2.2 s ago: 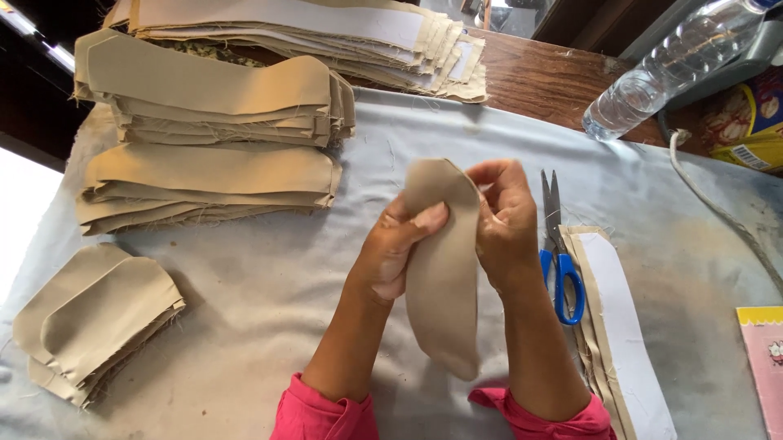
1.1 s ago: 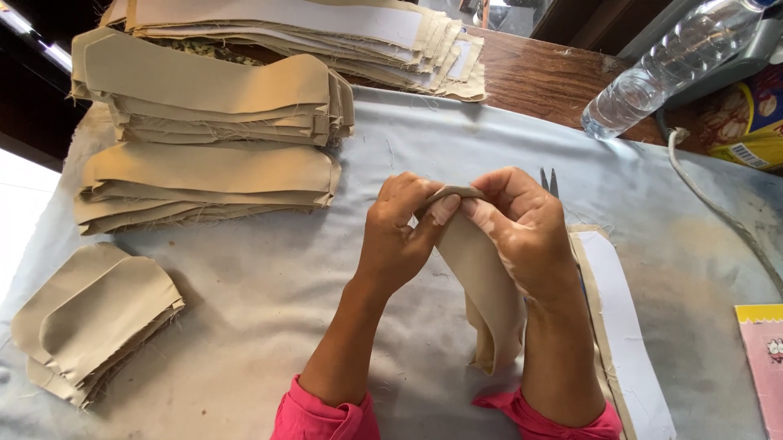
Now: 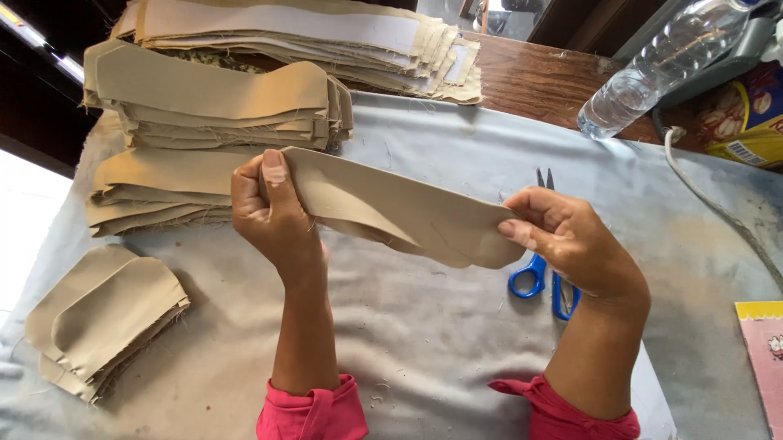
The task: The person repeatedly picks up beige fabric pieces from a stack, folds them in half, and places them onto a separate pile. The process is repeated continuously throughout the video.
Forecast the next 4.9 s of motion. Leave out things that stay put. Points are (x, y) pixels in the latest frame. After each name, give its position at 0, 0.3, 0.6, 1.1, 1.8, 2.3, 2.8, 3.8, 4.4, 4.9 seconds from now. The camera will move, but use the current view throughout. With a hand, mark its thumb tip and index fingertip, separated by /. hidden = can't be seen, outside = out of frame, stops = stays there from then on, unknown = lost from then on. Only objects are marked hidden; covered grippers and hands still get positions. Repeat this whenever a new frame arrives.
beige fabric collar piece: (398, 210) (400, 188) (405, 185) (403, 183) (344, 177) (337, 207) (287, 133) (214, 165) stops
stack of white-lined beige fabric pieces: (644, 373) (644, 373) (644, 373) (644, 373) (644, 373) (644, 373) (644, 373) (644, 373) (645, 334) (650, 271)
left hand: (271, 158)/(283, 167) (262, 159)/(275, 167) (266, 163)/(279, 175) (263, 165)/(276, 176) (330, 163)/(323, 120) (223, 178)/(214, 153) (367, 165)/(353, 172) (284, 167)/(282, 164) (434, 201)/(440, 196) (425, 192)/(433, 189)
right hand: (503, 224)/(494, 220) (517, 177)/(515, 177) (542, 167)/(527, 185) (537, 165)/(531, 165) (472, 186)/(468, 168) (453, 220)/(435, 205) (437, 199)/(430, 163) (568, 237)/(585, 217) (594, 274)/(615, 262) (650, 210)/(650, 189)

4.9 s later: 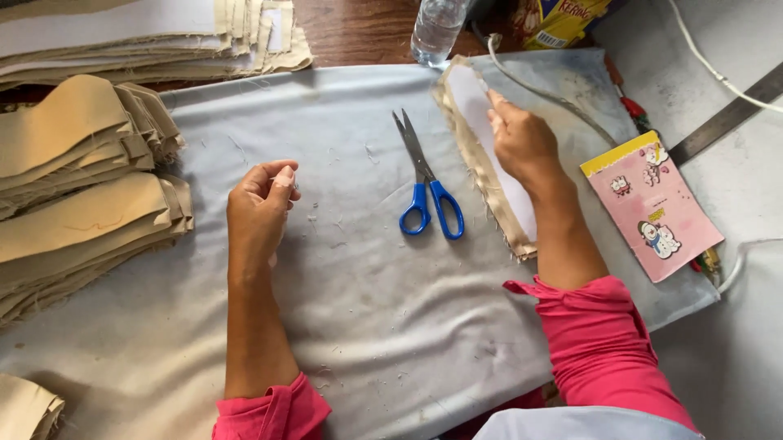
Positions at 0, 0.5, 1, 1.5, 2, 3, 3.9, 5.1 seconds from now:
beige fabric collar piece: hidden hidden hidden (320, 187) (293, 178) (326, 241) (335, 234) (331, 245)
stack of white-lined beige fabric pieces: (492, 165) (425, 188) (353, 188) (558, 129) (500, 166) stops
left hand: (289, 172)/(297, 166) (264, 153)/(274, 143) (311, 154)/(310, 146) (254, 155)/(258, 162) (245, 151)/(251, 156) (312, 152)/(303, 159) (306, 148)/(300, 144) (282, 169)/(283, 168)
right hand: (492, 114)/(486, 95) (437, 108)/(428, 93) (352, 134)/(349, 133) (562, 86)/(555, 29) (324, 175)/(314, 157) (326, 127)/(324, 122) (315, 135)/(313, 121) (315, 154)/(311, 161)

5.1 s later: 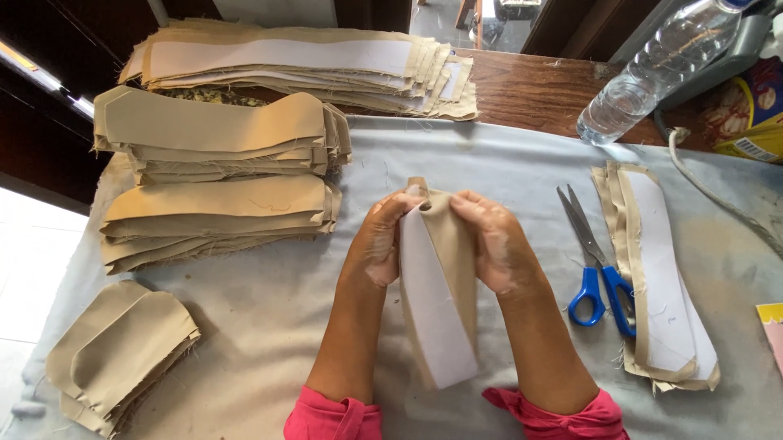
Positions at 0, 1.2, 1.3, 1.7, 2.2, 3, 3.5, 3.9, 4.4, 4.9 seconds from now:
beige fabric collar piece: (438, 287) (436, 264) (441, 272) (433, 276) (428, 285) (421, 222) (476, 262) (467, 279) (471, 289) (485, 291)
left hand: (420, 204)/(420, 202) (398, 180)/(406, 183) (424, 186)/(424, 189) (428, 191)/(444, 194) (431, 188)/(436, 190) (385, 184)/(353, 145) (450, 212)/(463, 170) (457, 203)/(465, 212) (452, 202)/(459, 210) (473, 221)/(482, 231)
right hand: (455, 199)/(447, 205) (459, 195)/(448, 206) (457, 198)/(444, 206) (450, 198)/(439, 223) (439, 233)/(444, 222) (435, 240)/(428, 209) (487, 187)/(489, 179) (496, 181)/(487, 192) (497, 184)/(490, 209) (494, 173)/(491, 201)

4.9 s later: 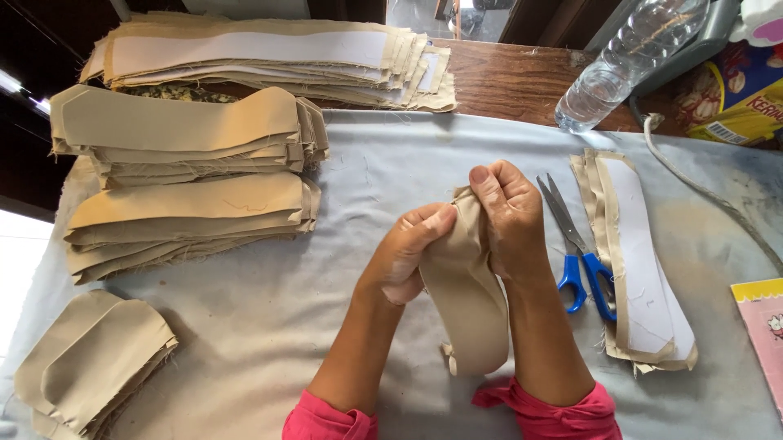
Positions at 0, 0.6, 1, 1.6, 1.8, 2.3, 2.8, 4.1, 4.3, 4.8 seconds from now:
beige fabric collar piece: (467, 284) (467, 279) (464, 255) (460, 273) (383, 221) (363, 190) (368, 179) (349, 197) (327, 215) (165, 190)
left hand: (453, 214)/(463, 223) (452, 211)/(449, 201) (431, 186)/(434, 179) (410, 180)/(410, 174) (279, 163)/(280, 160) (236, 169)/(234, 162) (230, 174)/(236, 181) (258, 167)/(261, 155) (219, 182)/(227, 178) (231, 182)/(152, 216)
right hand: (472, 164)/(470, 193) (467, 171)/(468, 197) (465, 180)/(464, 174) (446, 214)/(438, 220) (451, 241)/(446, 249) (466, 199)/(467, 175) (483, 177)/(482, 165) (468, 198)/(463, 178) (444, 212)/(433, 197) (596, 183)/(627, 161)

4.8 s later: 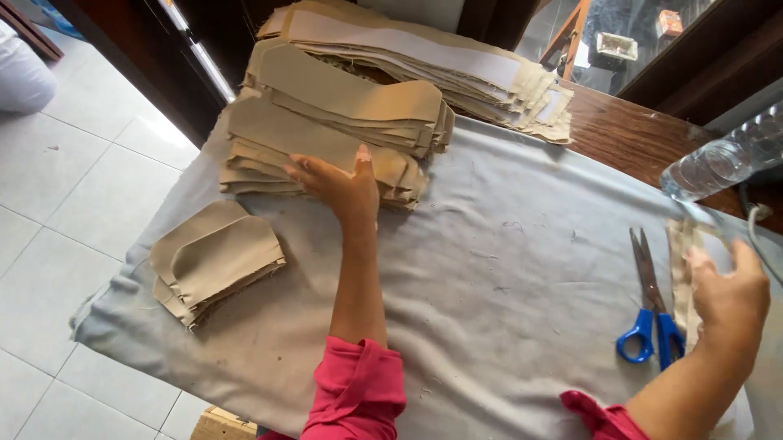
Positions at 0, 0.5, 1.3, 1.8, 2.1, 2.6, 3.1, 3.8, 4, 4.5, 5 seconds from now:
beige fabric collar piece: hidden (712, 299) (509, 263) (536, 280) (515, 285) (508, 293) (549, 262) (543, 247) (576, 236) (490, 222) (545, 277)
left hand: (362, 151)/(291, 158) (531, 207)/(532, 179) (510, 197)/(503, 187) (544, 220)/(544, 208) (521, 204)/(524, 210) (510, 210)/(505, 214) (530, 237)/(520, 226) (527, 215)/(508, 224) (562, 252)/(538, 224) (471, 199)/(460, 160) (537, 225)/(536, 221)
right hand: (694, 253)/(734, 242) (719, 276)/(769, 256) (567, 232)/(570, 198) (570, 208)/(576, 197) (544, 216)/(538, 200) (526, 219)/(499, 209) (582, 206)/(572, 217) (560, 237)/(554, 218) (608, 215)/(613, 206) (565, 287)/(537, 240) (577, 217)/(560, 208)

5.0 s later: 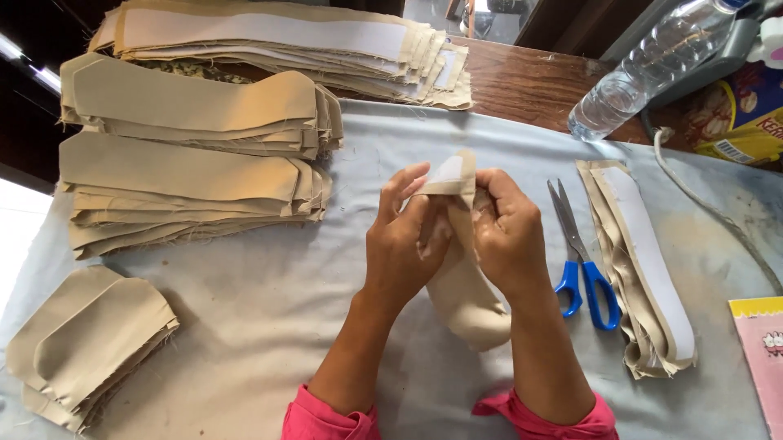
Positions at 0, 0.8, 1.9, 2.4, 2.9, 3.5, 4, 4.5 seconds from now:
beige fabric collar piece: (462, 263) (485, 292) (486, 267) (463, 251) (432, 266) (357, 206) (354, 195) (364, 191)
left hand: (442, 209)/(441, 205) (453, 231)/(462, 217) (472, 225)/(493, 217) (454, 212)/(442, 180) (392, 181)/(388, 180) (219, 177)/(241, 178) (206, 178)/(230, 177) (261, 170)/(264, 166)
right hand: (480, 192)/(461, 185) (479, 187)/(479, 208) (483, 168)/(481, 192) (450, 204)/(456, 194) (431, 234)/(423, 223) (471, 197)/(463, 190) (469, 201)/(472, 174) (470, 188)/(479, 183)

